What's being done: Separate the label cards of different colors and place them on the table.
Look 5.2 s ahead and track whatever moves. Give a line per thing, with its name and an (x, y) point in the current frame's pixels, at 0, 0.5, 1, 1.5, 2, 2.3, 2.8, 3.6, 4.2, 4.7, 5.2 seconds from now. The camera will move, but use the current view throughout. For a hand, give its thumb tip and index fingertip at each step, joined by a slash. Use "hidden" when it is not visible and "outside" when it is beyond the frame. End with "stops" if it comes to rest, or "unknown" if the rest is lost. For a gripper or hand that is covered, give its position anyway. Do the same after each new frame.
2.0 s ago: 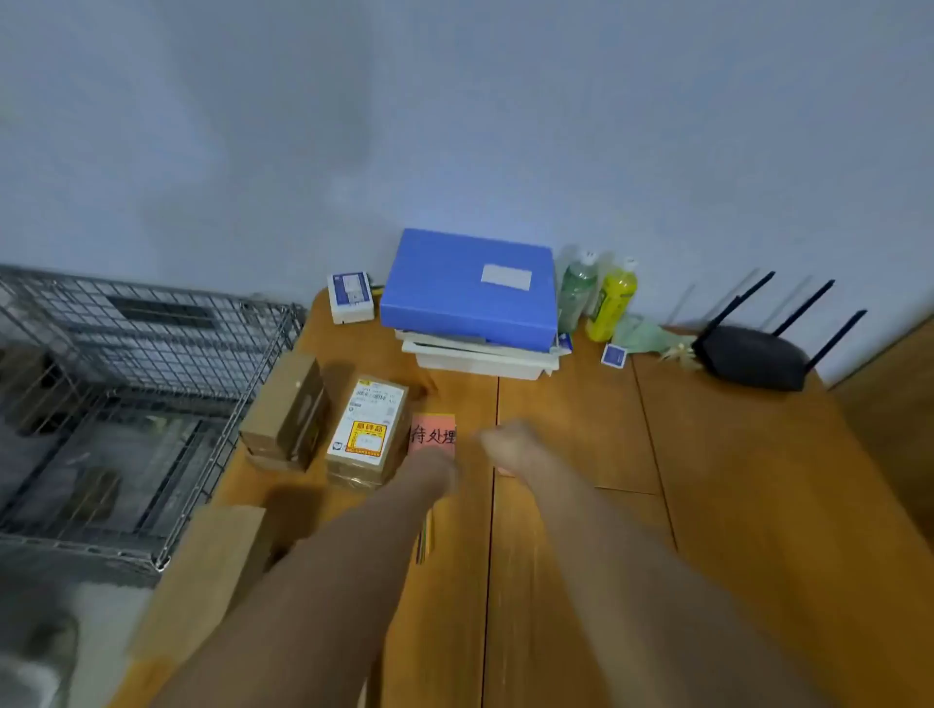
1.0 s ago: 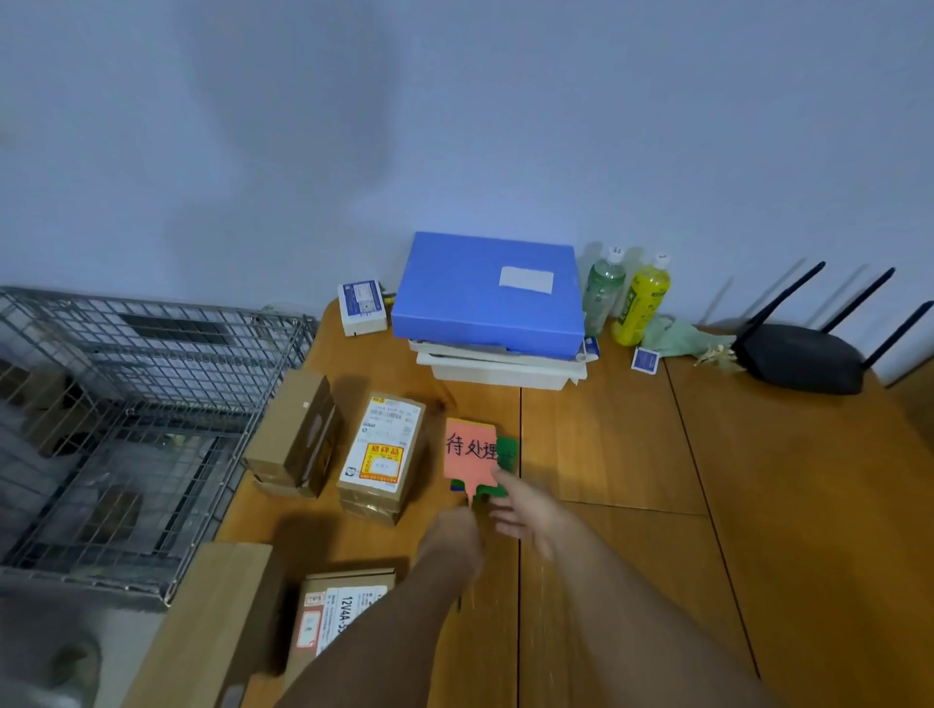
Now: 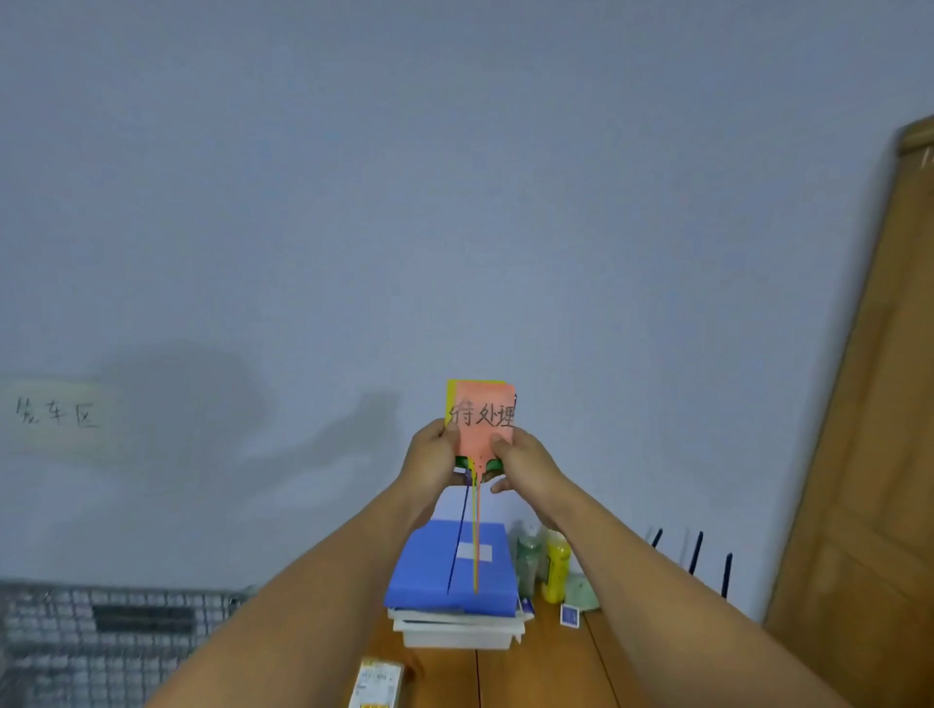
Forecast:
pink label card: (483, 418) (525, 395) (550, 468) (470, 654) outside outside outside stops
yellow label card: (451, 397) (500, 384) (491, 462) (439, 604) (436, 678) (442, 661) (498, 552) (676, 481) (632, 588) (584, 705) outside
green label card: (493, 464) (511, 443) (507, 497) (454, 640) outside (454, 701) (507, 595) (645, 475) (593, 575) (559, 660) (565, 664)
purple label card: (446, 553) (454, 506) (463, 456) hidden hidden hidden hidden (635, 462) (568, 553) (538, 641) (543, 640)
left hand: (453, 428)/(476, 432) (512, 414)/(516, 415) (477, 473)/(481, 474) (427, 617)/(430, 617) (424, 688)/(429, 692) (429, 671)/(432, 674) (486, 560)/(488, 563) (647, 489)/(650, 489) (581, 572)/(579, 575) (548, 659)/(551, 661) (553, 658)/(554, 663)
right hand: (498, 437)/(481, 440) (552, 414)/(553, 425) (567, 487)/(562, 496) (490, 660)/(484, 658) outside (474, 700)/(479, 697) (512, 559)/(514, 564) (692, 491)/(695, 501) (650, 592)/(645, 597) outside/(600, 706) (625, 689)/(616, 684)

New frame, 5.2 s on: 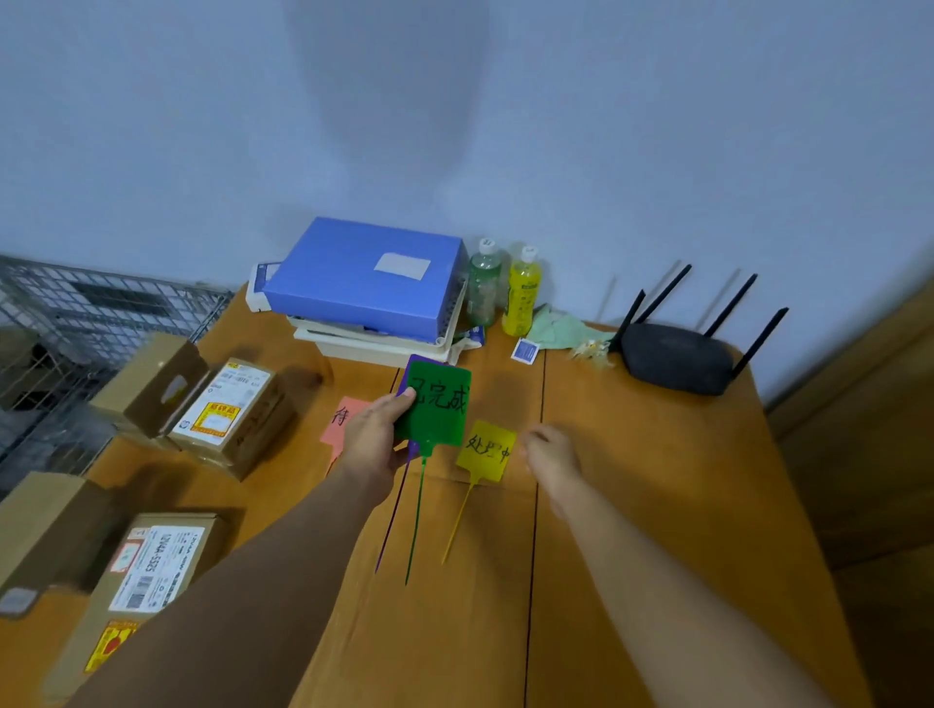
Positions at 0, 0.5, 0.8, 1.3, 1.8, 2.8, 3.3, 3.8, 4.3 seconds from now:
green label card: (435, 403) (631, 247) (920, 176) outside (718, 447) (675, 473) stops
purple label card: (409, 374) (577, 198) (781, 178) outside (685, 388) (781, 376) outside outside (855, 448)
left hand: (415, 396)/(420, 400) (594, 234)/(601, 247) (781, 184)/(759, 202) (916, 245)/(905, 256) (666, 388)/(665, 389) (762, 377)/(758, 379) outside outside (816, 469)/(820, 460)
right hand: (527, 437)/(526, 429) (655, 263)/(648, 273) outside outside (746, 453)/(737, 442) (875, 403)/(847, 406) outside outside (875, 469)/(882, 453)

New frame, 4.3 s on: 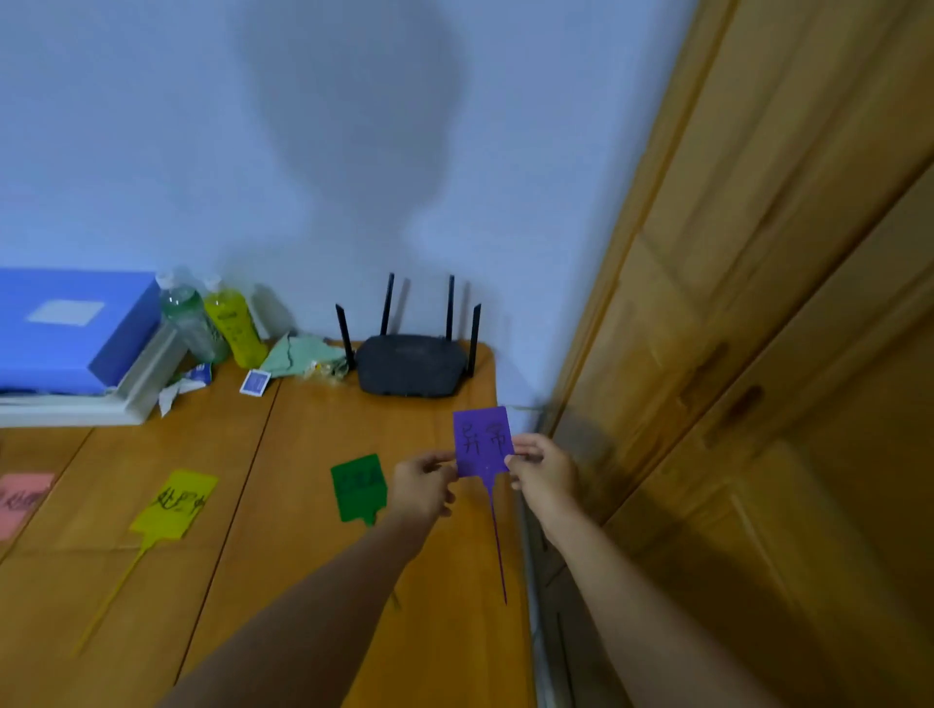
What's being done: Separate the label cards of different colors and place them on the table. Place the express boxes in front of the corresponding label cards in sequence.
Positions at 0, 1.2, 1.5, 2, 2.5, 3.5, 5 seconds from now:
purple label card: (483, 441) (471, 494) stops
left hand: (448, 469)/(456, 458) (388, 552)/(370, 553) (357, 587)/(360, 577) (336, 551)/(320, 556) outside unknown
right hand: (509, 457)/(509, 441) (521, 525)/(522, 518) (530, 536)/(530, 527) (480, 514)/(481, 505) (30, 424)/(138, 364) unknown

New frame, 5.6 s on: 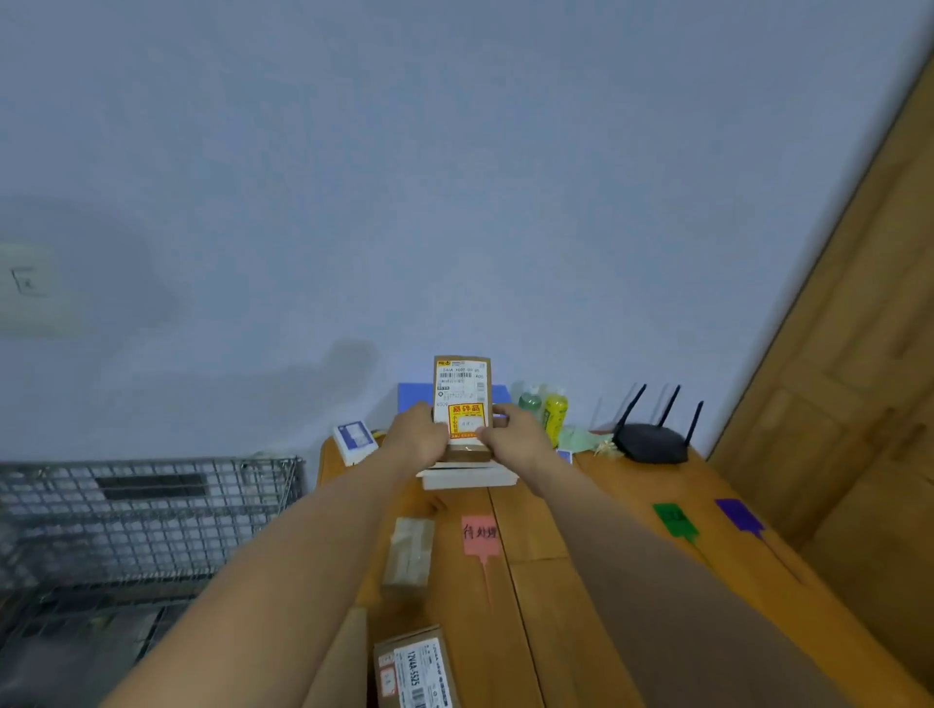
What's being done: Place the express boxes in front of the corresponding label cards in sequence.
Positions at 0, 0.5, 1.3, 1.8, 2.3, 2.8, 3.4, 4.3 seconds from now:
small box with white label and yellow sticker: (463, 403) (610, 376) (697, 455) (622, 552) (612, 580) (623, 579) stops
left hand: (442, 422)/(444, 418) (597, 411)/(592, 398) (709, 493)/(690, 466) (628, 582)/(619, 563) (612, 595)/(607, 589) (621, 590)/(601, 585) (653, 519)/(626, 505) (393, 402)/(363, 388)
right hand: (480, 432)/(484, 413) (661, 416)/(660, 376) (760, 490)/(739, 457) (662, 576)/(645, 551) (643, 606)/(632, 583) (657, 594)/(649, 576) (714, 512)/(698, 494) (512, 390)/(517, 362)

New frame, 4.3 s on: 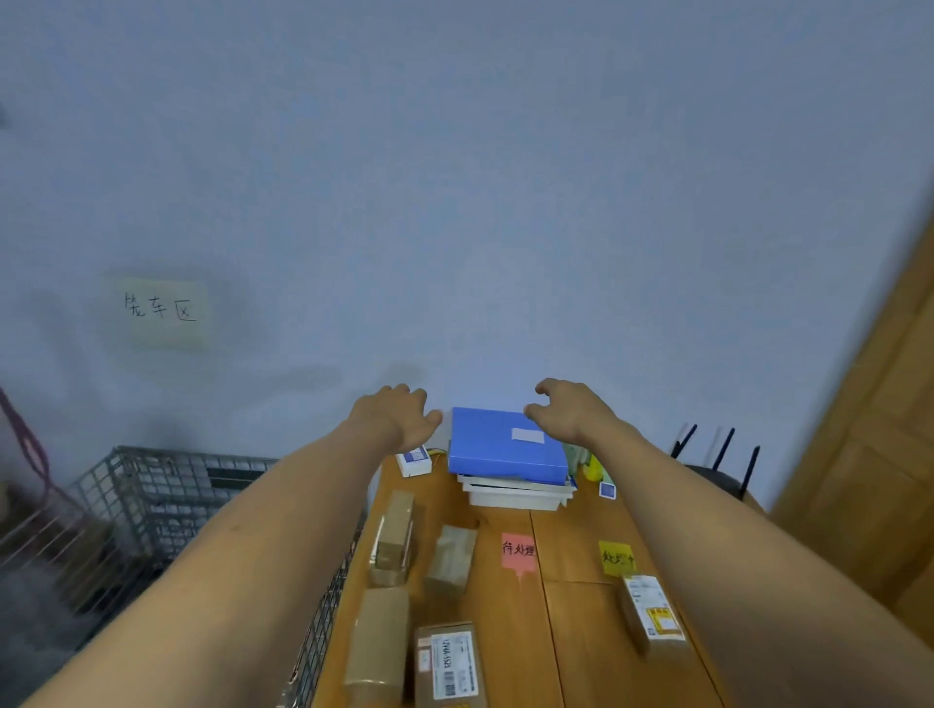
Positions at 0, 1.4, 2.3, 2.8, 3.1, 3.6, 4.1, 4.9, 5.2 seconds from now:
small box with red stamp and handwritten numbers: (379, 638) (381, 645) (422, 474) (543, 429) (693, 436) (921, 469) outside (902, 512) (905, 522)
left hand: (438, 407)/(417, 398) (373, 617)/(360, 630) (431, 453)/(417, 430) (566, 432)/(541, 398) (623, 398)/(599, 438) (899, 463)/(864, 460) outside (888, 496)/(866, 501) (905, 518)/(877, 517)
right hand: (530, 404)/(539, 384) (398, 617)/(396, 624) (444, 416)/(448, 450) (561, 408)/(562, 429) (766, 426)/(740, 437) outside outside outside outside/(933, 503)

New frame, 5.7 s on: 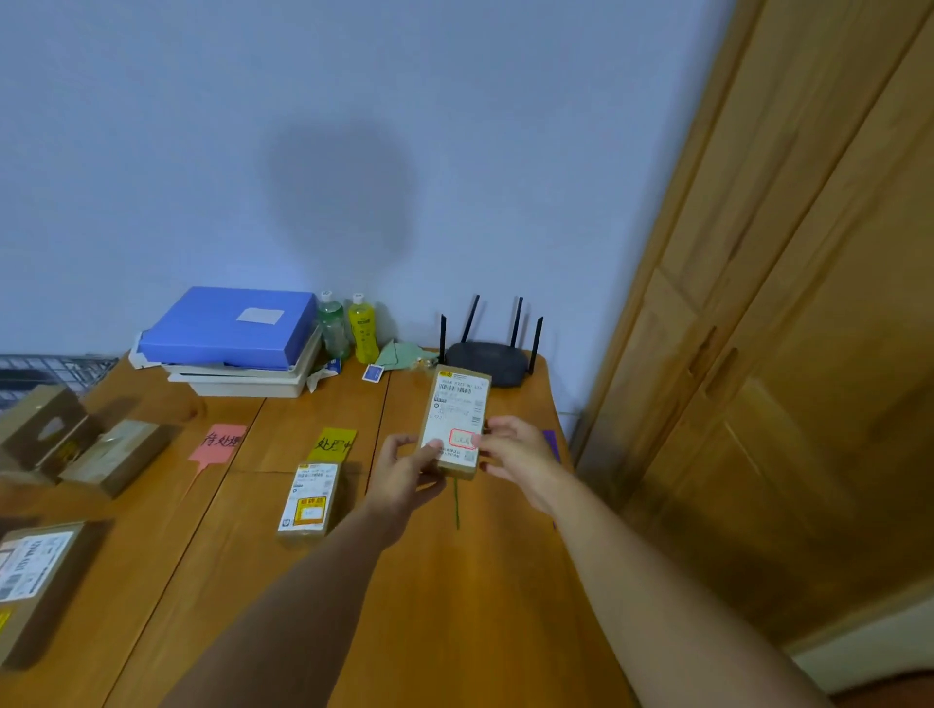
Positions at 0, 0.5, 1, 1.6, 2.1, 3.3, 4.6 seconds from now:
small box with red stamp and handwritten numbers: (455, 419) (453, 496) (446, 508) (452, 513) stops
left hand: (441, 447)/(427, 443) (444, 523)/(437, 509) (437, 528)/(432, 519) (423, 512)/(414, 507) (360, 396)/(341, 393) outside (76, 467)/(84, 453)
right hand: (472, 440)/(484, 426) (472, 513)/(475, 493) (465, 529)/(468, 507) (479, 507)/(481, 496) (446, 379)/(458, 367) (55, 259)/(123, 237) (88, 455)/(83, 465)

